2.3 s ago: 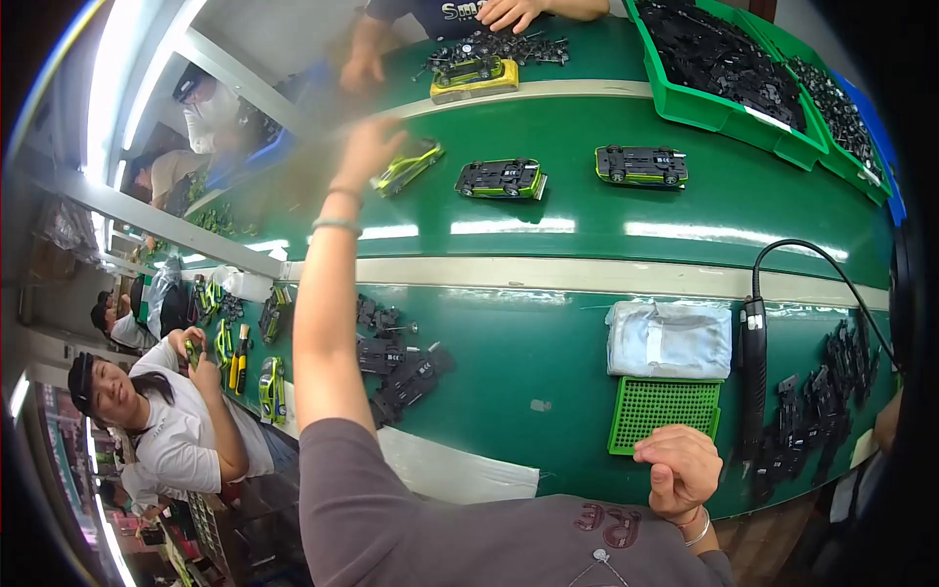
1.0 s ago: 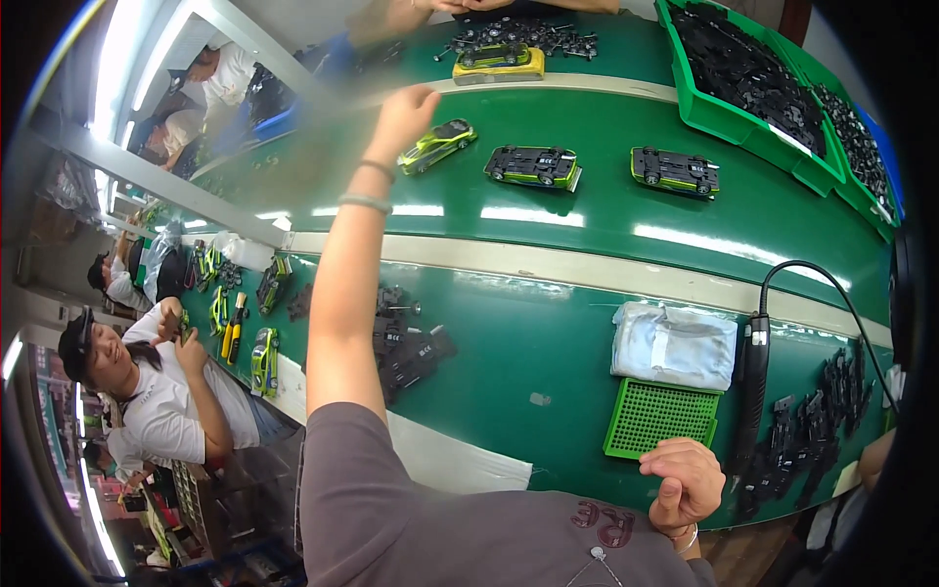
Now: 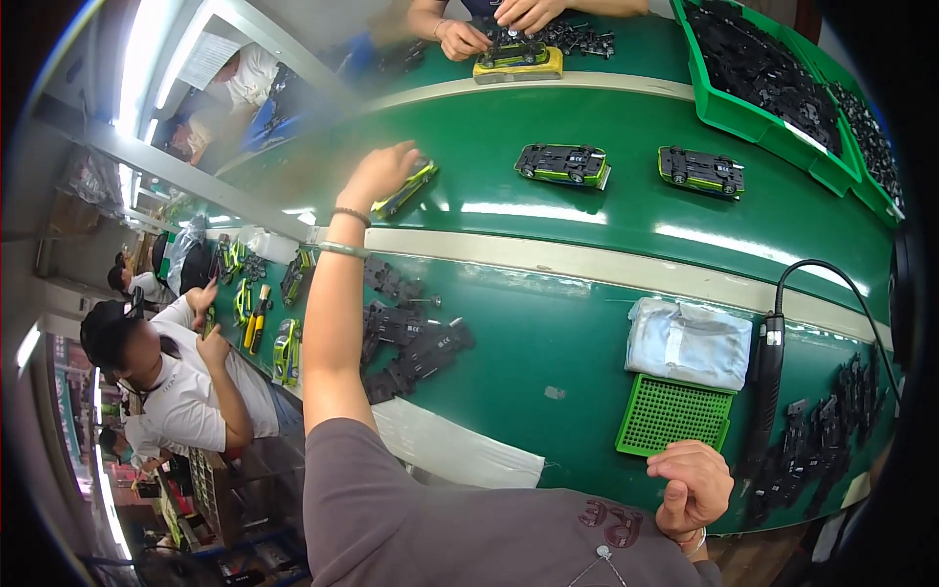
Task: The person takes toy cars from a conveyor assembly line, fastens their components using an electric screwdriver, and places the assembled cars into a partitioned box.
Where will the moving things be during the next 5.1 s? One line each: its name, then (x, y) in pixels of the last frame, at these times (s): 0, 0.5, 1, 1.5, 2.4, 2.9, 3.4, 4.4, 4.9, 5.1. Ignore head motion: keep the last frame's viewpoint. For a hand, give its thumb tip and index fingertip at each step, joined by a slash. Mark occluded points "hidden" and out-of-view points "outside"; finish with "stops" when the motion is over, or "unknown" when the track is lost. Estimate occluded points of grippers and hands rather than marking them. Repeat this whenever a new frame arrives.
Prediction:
lime green toy car: (405, 188) (492, 117) (269, 252) (255, 481) (317, 545) hidden hidden hidden hidden hidden
lime green toy car: (562, 164) (562, 164) (562, 164) (562, 164) (562, 164) (562, 164) (634, 174) (705, 343) stops
black electric screwdriver: (764, 393) (764, 393) (764, 393) (764, 393) (764, 393) (764, 393) (769, 373) (788, 501) (818, 451) (815, 450)
left hand: (418, 153)/(418, 143) (495, 114)/(489, 96) (283, 255)/(275, 230) (265, 466)/(249, 451) (307, 519)/(304, 519) (521, 234)/(524, 198) (619, 201)/(622, 163) (677, 360)/(704, 326) (677, 362)/(703, 330) unknown
right hand: (669, 481)/(661, 469) (670, 475)/(663, 465) (688, 504)/(674, 484) (724, 497)/(688, 471) (729, 500)/(720, 477) (756, 449)/(779, 428) (751, 426)/(783, 393) (753, 543)/(764, 449) (792, 512)/(779, 407) (787, 506)/(774, 405)

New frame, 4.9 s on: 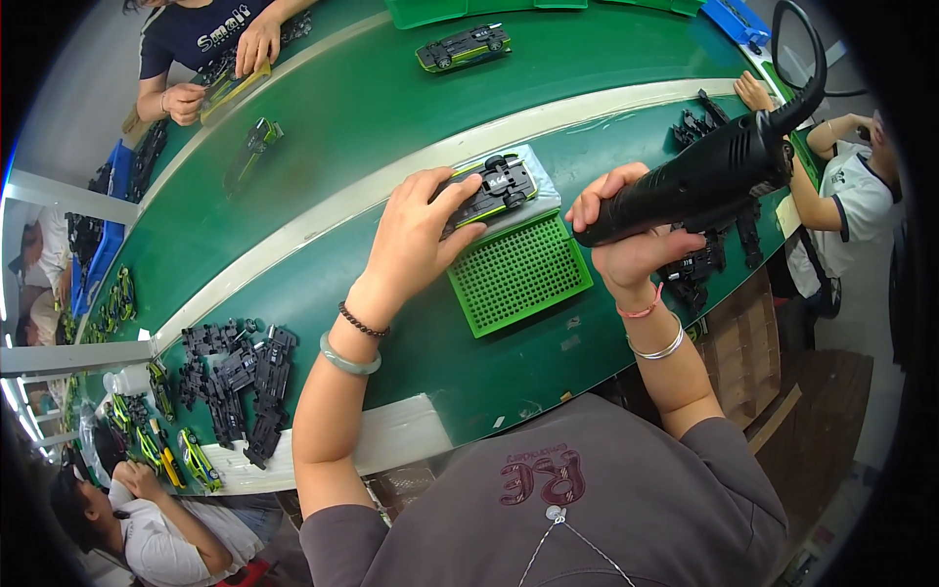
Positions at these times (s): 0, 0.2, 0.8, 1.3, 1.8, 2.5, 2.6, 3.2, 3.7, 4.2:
black electric screwdriver: (684, 182) (679, 184) (679, 177) (641, 68) (681, 101) (672, 71) (641, 56) (589, 54) (569, 51) (566, 53)
right hand: (716, 257)/(609, 186) (704, 256)/(601, 189) (700, 252)/(596, 181) (678, 145)/(550, 95) (741, 212)/(562, 114) (719, 165)/(555, 91) (690, 131)/(550, 87) (622, 110)/(527, 103) (603, 95)/(517, 105) (607, 84)/(514, 115)

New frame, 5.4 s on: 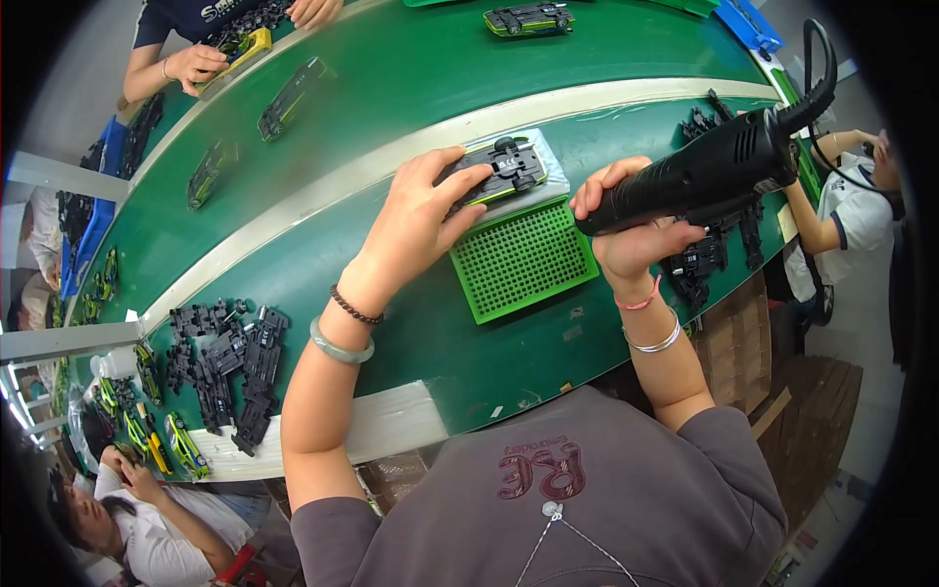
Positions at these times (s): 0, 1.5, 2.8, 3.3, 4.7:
lime green toy car: (494, 173) (468, 185) (488, 161) (426, 136) (369, 122)
black electric screwdriver: (690, 176) (427, 57) (656, 175) (621, 204) (621, 204)
left hand: (475, 210)/(487, 167) (439, 224)/(424, 171) (466, 215)/(446, 152) (400, 137)/(381, 95) (353, 151)/(359, 115)
right hand: (713, 246)/(607, 179) (485, 114)/(398, 134) (646, 175)/(646, 175) (623, 206)/(639, 175) (519, 280)/(522, 265)

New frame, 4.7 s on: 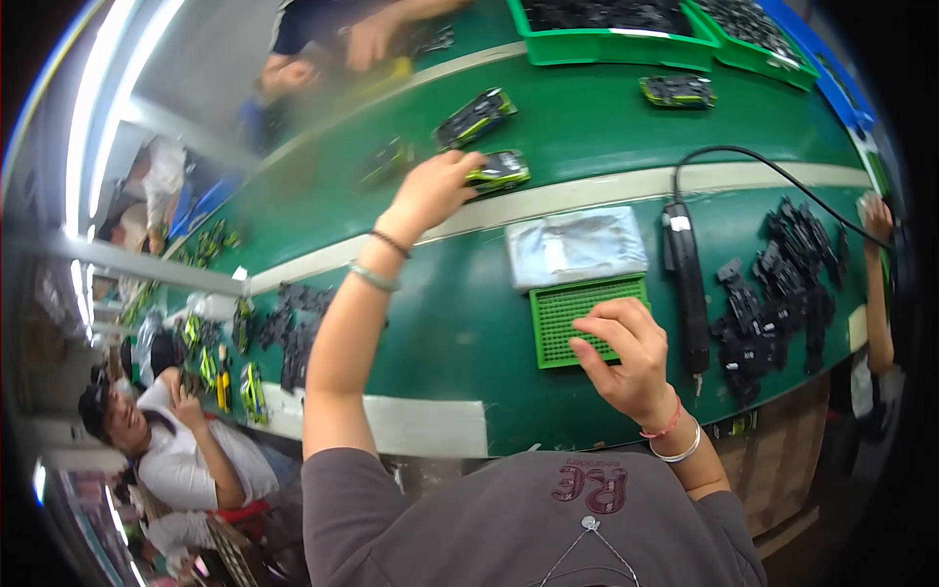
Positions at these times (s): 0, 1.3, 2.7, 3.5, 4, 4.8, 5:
lime green toy car: (490, 172) outside hidden hidden hidden hidden hidden
lime green toy car: (386, 161) (386, 161) (386, 161) (439, 145) (582, 240) stops
black electric screwdriver: (685, 291) (685, 291) (685, 291) (685, 291) (687, 276) (748, 298) (752, 334)
left hand: (473, 194)/(483, 164) outside (351, 255)/(339, 234) (437, 175)/(427, 149) (567, 269)/(572, 237) stops
right hand: (581, 339)/(585, 327) (574, 346)/(573, 339) (569, 385)/(582, 387) (562, 374)/(574, 373) (687, 306)/(704, 274) (705, 323)/(730, 277) (726, 362)/(727, 281)

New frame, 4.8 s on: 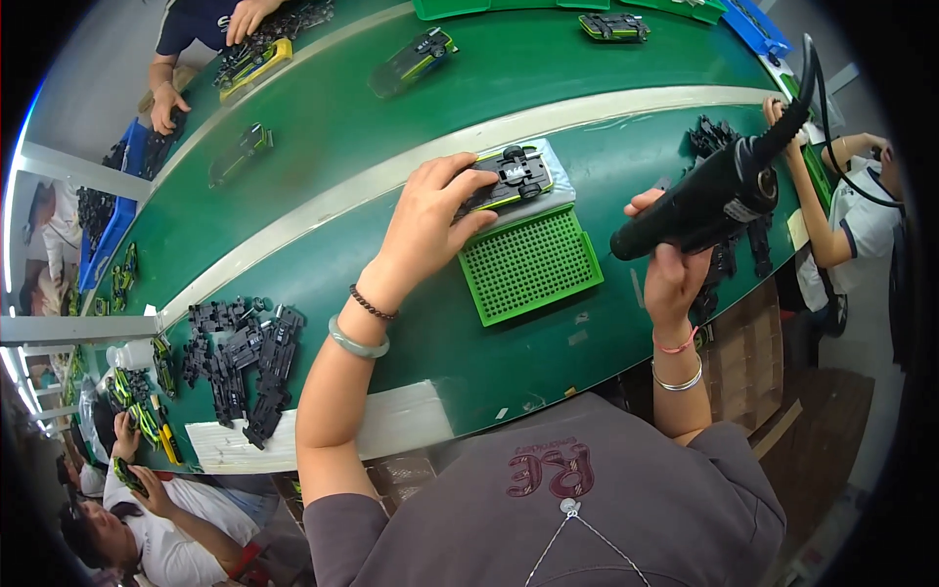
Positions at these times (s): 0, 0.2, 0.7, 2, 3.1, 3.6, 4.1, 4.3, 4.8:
black electric screwdriver: (697, 205) (710, 239) (737, 225) (730, 156) (703, 141) (663, 154) (646, 147) (677, 142) (653, 69)
right hand: (656, 239)/(671, 190) (691, 272)/(667, 194) (755, 306)/(681, 192) (766, 246)/(641, 146) (748, 229)/(608, 144) (696, 226)/(588, 171) (680, 220)/(574, 170) (722, 218)/(598, 154) (705, 132)/(576, 88)

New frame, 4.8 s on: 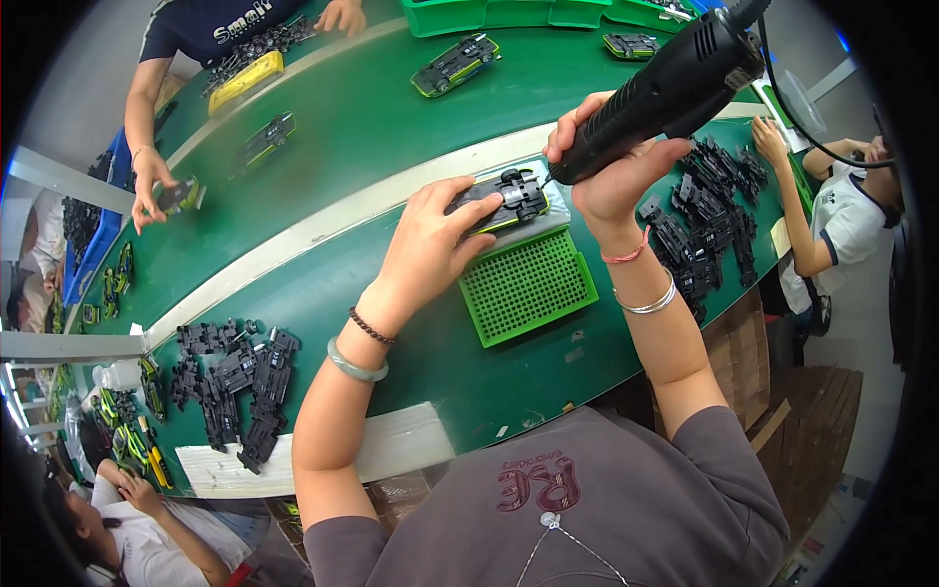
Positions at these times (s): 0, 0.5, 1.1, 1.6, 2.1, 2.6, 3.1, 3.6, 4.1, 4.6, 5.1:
lime green toy car: (497, 203) (497, 203) (499, 203) (498, 201) (495, 203) (493, 205) (473, 213) (473, 214) (472, 215) (470, 217) (480, 210)
black electric screwdriver: (656, 98) (637, 98) (608, 88) (688, 205) (672, 199) (671, 193) (543, 83) (483, 93) (477, 91) (467, 87) (441, 94)
right hand: (702, 159)/(577, 112) (677, 157)/(561, 120) (641, 127)/(544, 122) (723, 280)/(610, 204) (700, 267)/(597, 201) (702, 263)/(595, 198) (627, 168)/(448, 136) (546, 159)/(420, 152) (531, 171)/(411, 161) (504, 163)/(409, 162) (479, 165)/(401, 167)

